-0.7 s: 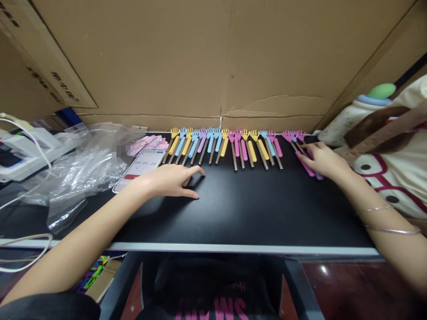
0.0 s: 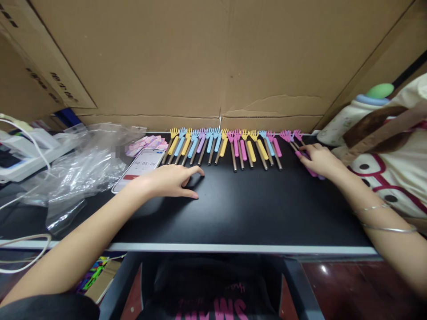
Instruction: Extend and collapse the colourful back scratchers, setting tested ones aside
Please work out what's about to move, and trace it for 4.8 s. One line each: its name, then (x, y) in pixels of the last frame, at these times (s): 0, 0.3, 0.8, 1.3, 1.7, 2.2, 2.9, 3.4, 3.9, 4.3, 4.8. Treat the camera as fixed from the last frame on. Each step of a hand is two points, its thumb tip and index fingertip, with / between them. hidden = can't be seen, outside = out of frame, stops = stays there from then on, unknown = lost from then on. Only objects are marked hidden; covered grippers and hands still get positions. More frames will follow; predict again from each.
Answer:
right hand: (297, 153)/(299, 149) (297, 154)/(299, 148) (296, 155)/(295, 148) (298, 154)/(296, 147) (298, 154)/(298, 147) (297, 152)/(300, 143) (293, 158)/(294, 151) (293, 156)/(296, 148) (280, 159)/(273, 150) (281, 161)/(273, 153) (283, 159)/(279, 155)

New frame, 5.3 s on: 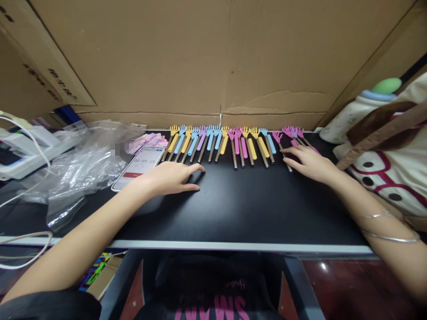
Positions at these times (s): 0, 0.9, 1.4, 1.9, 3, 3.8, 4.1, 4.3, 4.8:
metal scratcher shaft with pink claw: (283, 153) (284, 153) (285, 154) (287, 155) (273, 141) (212, 188) (218, 185) (216, 178) (208, 161)
pink scratcher handle: (294, 146) (287, 148) (290, 155) (296, 168) (295, 149) (237, 189) (244, 179) (258, 165) (263, 162)
left hand: (199, 186)/(201, 172) (199, 186)/(201, 172) (199, 187)/(200, 172) (198, 186)/(200, 172) (200, 181)/(205, 175) (213, 191)/(213, 185) (210, 184)/(211, 182) (208, 177)/(209, 173) (201, 164)/(207, 160)
right hand: (283, 159)/(279, 153) (286, 155)/(282, 151) (285, 160)/(288, 159) (285, 161)/(289, 156) (289, 154)/(287, 142) (234, 192)/(225, 190) (242, 181)/(234, 178) (254, 168)/(249, 161) (254, 164)/(249, 159)

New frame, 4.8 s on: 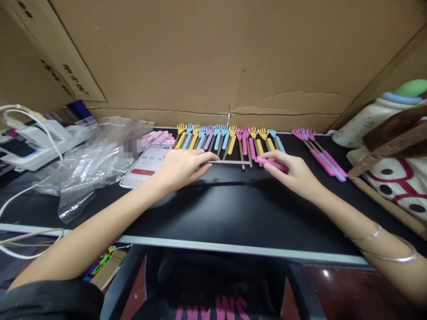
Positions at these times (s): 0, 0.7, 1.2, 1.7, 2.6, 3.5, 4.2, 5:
metal scratcher shaft with pink claw: (215, 161) (216, 163) (217, 165) (217, 164) (219, 163) (221, 163) (218, 167) (221, 168)
pink scratcher handle: (272, 164) (270, 169) (269, 169) (270, 168) (268, 175) (271, 170) (270, 170) (268, 177)
right hand: (263, 166)/(258, 161) (261, 172)/(254, 167) (262, 172)/(254, 168) (263, 172)/(255, 167) (260, 175)/(251, 173) (263, 172)/(256, 168) (262, 174)/(256, 166) (260, 175)/(250, 176)

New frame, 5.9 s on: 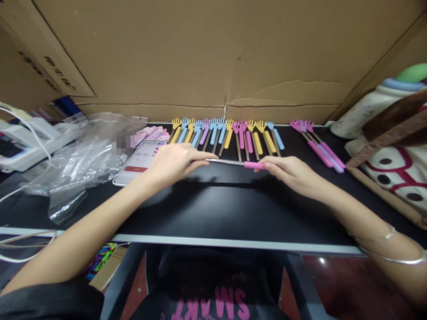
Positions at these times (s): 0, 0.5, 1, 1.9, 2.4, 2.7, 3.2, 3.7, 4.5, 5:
pink scratcher handle: (263, 166) (262, 164) (263, 157) (262, 159) (264, 161) (262, 163) (263, 163) (261, 159) (260, 162) (260, 164)
right hand: (262, 165)/(259, 173) (260, 162)/(259, 166) (269, 152)/(267, 155) (266, 157)/(264, 158) (265, 159)/(263, 160) (265, 161)/(259, 165) (267, 161)/(261, 167) (266, 162)/(263, 160) (262, 164)/(259, 164) (263, 163)/(261, 172)

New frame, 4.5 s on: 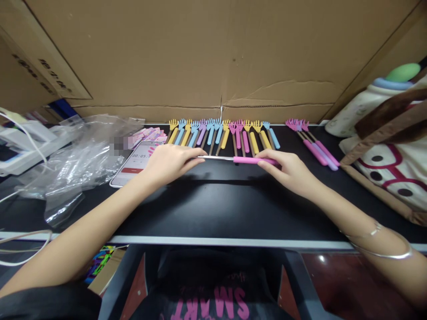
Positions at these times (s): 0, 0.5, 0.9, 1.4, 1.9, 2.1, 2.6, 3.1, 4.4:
metal scratcher shaft with pink claw: (206, 157) (207, 157) (206, 158) (207, 160) (205, 165) (205, 167) (205, 168) (206, 167) (204, 163)
pink scratcher handle: (256, 161) (256, 163) (257, 163) (258, 163) (259, 166) (259, 167) (258, 167) (258, 170) (261, 166)
left hand: (203, 159)/(201, 156) (205, 160)/(205, 156) (206, 161)/(206, 157) (207, 162)/(206, 159) (207, 167)/(209, 164) (209, 170)/(211, 170) (209, 171)/(213, 169) (210, 169)/(215, 164) (200, 166)/(197, 165)
right hand: (258, 163)/(255, 163) (259, 162)/(257, 171) (259, 161)/(256, 166) (260, 160)/(257, 166) (256, 166)/(256, 169) (254, 171)/(255, 170) (254, 170)/(258, 170) (254, 167)/(260, 177) (256, 166)/(258, 167)

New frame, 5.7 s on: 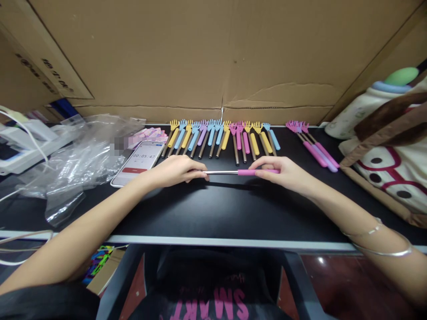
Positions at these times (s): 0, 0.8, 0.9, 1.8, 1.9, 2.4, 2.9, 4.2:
metal scratcher shaft with pink claw: (208, 172) (209, 167) (209, 167) (210, 170) (211, 171) (207, 165) stops
pink scratcher handle: (259, 172) (260, 170) (260, 170) (262, 170) (262, 170) (258, 159) (263, 155) (259, 158)
left hand: (208, 175)/(205, 180) (210, 169)/(203, 167) (210, 169)/(204, 167) (212, 172)/(209, 172) (212, 173)/(210, 173) (205, 167)/(209, 165) (208, 167)/(214, 163) (207, 164)/(212, 159)
right hand: (253, 173)/(250, 172) (256, 167)/(255, 172) (256, 167)/(255, 173) (258, 164)/(258, 171) (259, 161)/(257, 167) (265, 155)/(263, 158) (271, 149)/(268, 153) (265, 151)/(269, 161)

